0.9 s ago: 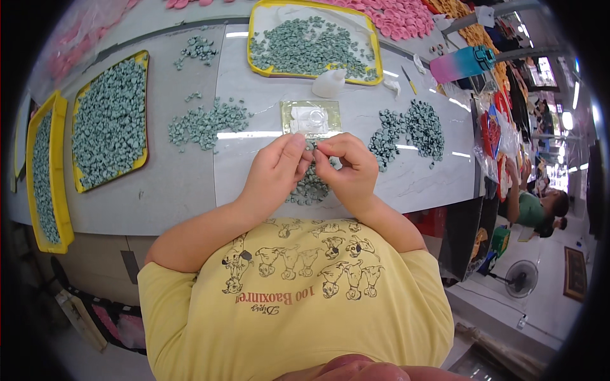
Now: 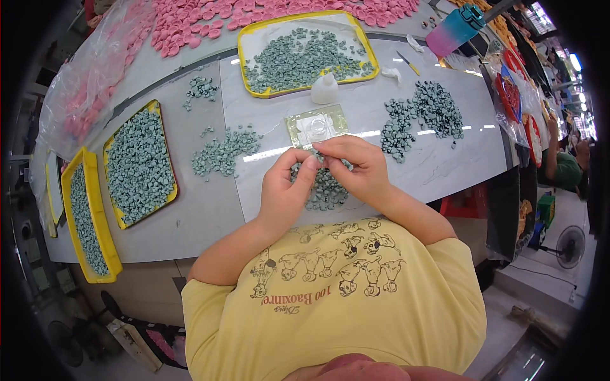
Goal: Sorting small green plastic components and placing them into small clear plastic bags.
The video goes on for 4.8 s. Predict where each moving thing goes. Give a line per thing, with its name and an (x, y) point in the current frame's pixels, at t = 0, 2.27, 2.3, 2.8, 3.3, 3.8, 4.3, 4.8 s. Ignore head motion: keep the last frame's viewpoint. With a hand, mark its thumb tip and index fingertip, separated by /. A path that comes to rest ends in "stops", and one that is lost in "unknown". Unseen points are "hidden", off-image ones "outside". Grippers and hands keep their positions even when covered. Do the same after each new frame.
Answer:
handful of small green plastic pieces: (295, 170) (321, 175) (322, 175) (334, 183) (316, 159) (294, 150) (263, 152) (265, 153)
small green plastic cap: (315, 153) (333, 147) (334, 147) hidden hidden hidden hidden hidden
left hand: (311, 159)/(313, 167) (326, 149)/(329, 164) (327, 149)/(329, 165) (346, 155)/(344, 172) (317, 139)/(328, 142) (286, 126)/(293, 133) (241, 127)/(258, 136) (258, 132)/(266, 125)
right hand: (331, 157)/(316, 144) (345, 154)/(339, 142) (345, 154)/(340, 143) (377, 147)/(370, 137) (404, 127)/(400, 123) (385, 125)/(382, 117) (332, 161)/(323, 152) (339, 158)/(334, 148)

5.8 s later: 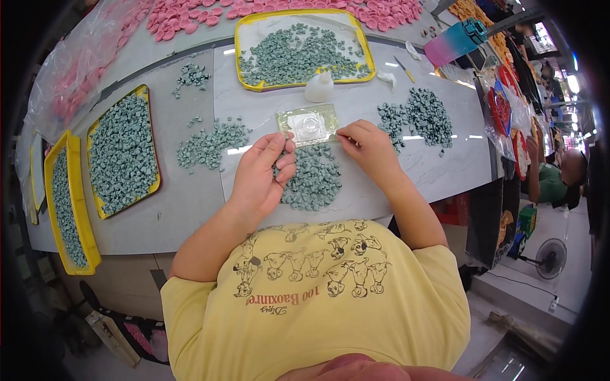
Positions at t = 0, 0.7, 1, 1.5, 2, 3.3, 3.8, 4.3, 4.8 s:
handful of small green plastic pieces: (276, 168) (265, 177) (253, 181) (248, 182) (242, 182) (233, 170) (234, 172) stops
small green plastic cap: (337, 135) (306, 132) (288, 131) (278, 139) (266, 150) (256, 160) (260, 166) (265, 158) (257, 170)
left hand: (280, 136)/(288, 134) (267, 139)/(271, 147) (256, 144)/(260, 156) (249, 146)/(253, 158) (247, 148)/(249, 167) (246, 158)/(250, 167) (245, 153)/(250, 173) (244, 151)/(251, 175) (245, 155)/(248, 180)
right hand: (343, 140)/(342, 133) (316, 143)/(313, 133) (301, 144)/(291, 133) (287, 148)/(283, 141) (271, 156)/(273, 152) (264, 166)/(255, 160) (266, 168)/(262, 161) (272, 168)/(265, 156) (265, 174)/(260, 166)

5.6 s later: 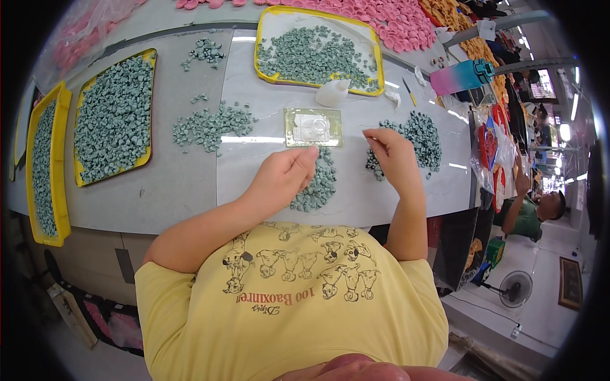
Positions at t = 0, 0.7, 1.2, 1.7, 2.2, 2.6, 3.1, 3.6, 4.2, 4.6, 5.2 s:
handful of small green plastic pieces: (291, 167) (306, 170) (296, 162) (287, 154) (278, 149) hidden hidden hidden hidden (274, 162) (280, 153)
small green plastic cap: hidden (333, 147) (319, 157) (326, 130) (317, 128) (325, 135) (310, 145) (303, 150) (300, 153) (299, 154) hidden
left hand: (318, 156)/(305, 182) (311, 150)/(321, 161) (311, 157)/(318, 162) (306, 150)/(312, 151) (296, 143)/(303, 143) (292, 135)/(295, 156) (292, 136)/(293, 157) (293, 138)/(283, 163) (292, 140)/(288, 170) (293, 145)/(289, 164) (306, 149)/(303, 173)
right hand: (371, 144)/(367, 135) (342, 155)/(340, 144) (328, 166)/(326, 156) (334, 142)/(332, 132) (327, 144)/(321, 132) (331, 138)/(330, 139) (316, 152)/(320, 148) (308, 162)/(309, 155) (303, 163)/(304, 160) (299, 163)/(304, 159) (371, 143)/(369, 135)

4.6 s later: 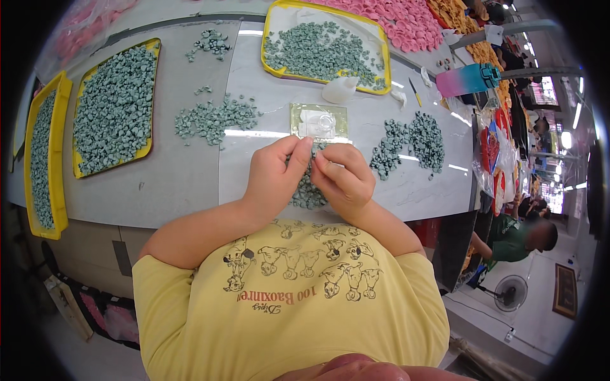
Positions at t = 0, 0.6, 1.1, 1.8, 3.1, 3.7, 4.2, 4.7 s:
handful of small green plastic pieces: (288, 160) (294, 151) (298, 143) (303, 161) (291, 150) hidden hidden hidden
small green plastic cap: hidden hidden hidden (331, 156) (344, 130) (341, 140) (319, 149) (315, 151)
left hand: (309, 143)/(303, 163) (322, 148)/(317, 173) (317, 144)/(320, 145) (325, 153)/(329, 166) (314, 142)/(321, 143) (316, 136)/(309, 153) (311, 135)/(305, 154) (309, 139)/(303, 158)
right hand: (314, 161)/(320, 158) (383, 144)/(381, 135) (372, 146)/(369, 136) (339, 161)/(339, 151) (350, 135)/(350, 134) (346, 145)/(348, 145) (325, 163)/(328, 154) (318, 162)/(322, 159)

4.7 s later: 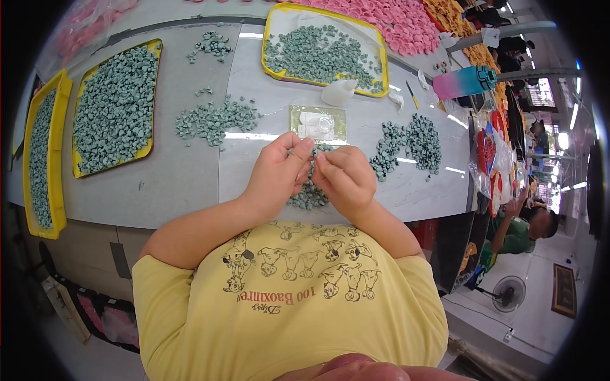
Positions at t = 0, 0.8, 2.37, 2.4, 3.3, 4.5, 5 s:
handful of small green plastic pieces: hidden (293, 155) (305, 158) (305, 158) (291, 152) hidden hidden
small green plastic cap: hidden hidden (335, 155) (334, 156) (327, 129) (330, 150) (318, 152)
left hand: (309, 140)/(304, 158) (311, 147)/(307, 159) (327, 154)/(334, 160) (327, 154)/(332, 159) (312, 148)/(315, 149) (311, 138)/(300, 164) (311, 141)/(300, 169)
right hand: (318, 163)/(322, 160) (324, 159)/(325, 146) (344, 164)/(346, 153) (342, 165)/(344, 154) (338, 144)/(332, 130) (331, 159)/(336, 153) (323, 164)/(325, 159)

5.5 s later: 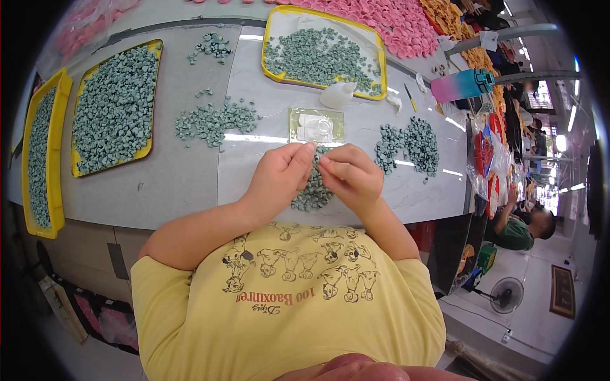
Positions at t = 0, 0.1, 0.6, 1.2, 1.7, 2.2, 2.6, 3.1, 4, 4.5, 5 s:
handful of small green plastic pieces: hidden hidden (309, 166) (306, 162) (305, 163) (302, 160) (297, 159) hidden hidden hidden (304, 167)
small green plastic cap: hidden hidden (367, 166) (333, 161) (331, 163) (333, 131) (324, 130) (333, 143) (318, 154) (324, 157) (329, 154)
left hand: (311, 144)/(307, 172) (312, 146)/(308, 173) (311, 155)/(322, 158) (329, 159)/(330, 167) (325, 160)/(327, 169) (322, 160)/(330, 160) (317, 158)/(323, 158) (309, 144)/(307, 164) (310, 146)/(312, 165) (314, 154)/(314, 169) (323, 162)/(325, 168)
right hand: (321, 169)/(325, 162) (336, 161)/(334, 151) (370, 170)/(369, 161) (340, 166)/(345, 160) (339, 168)/(335, 159) (340, 145)/(338, 136) (334, 144)/(330, 135) (338, 149)/(338, 151) (324, 165)/(324, 160) (327, 165)/(331, 154) (337, 162)/(336, 149)

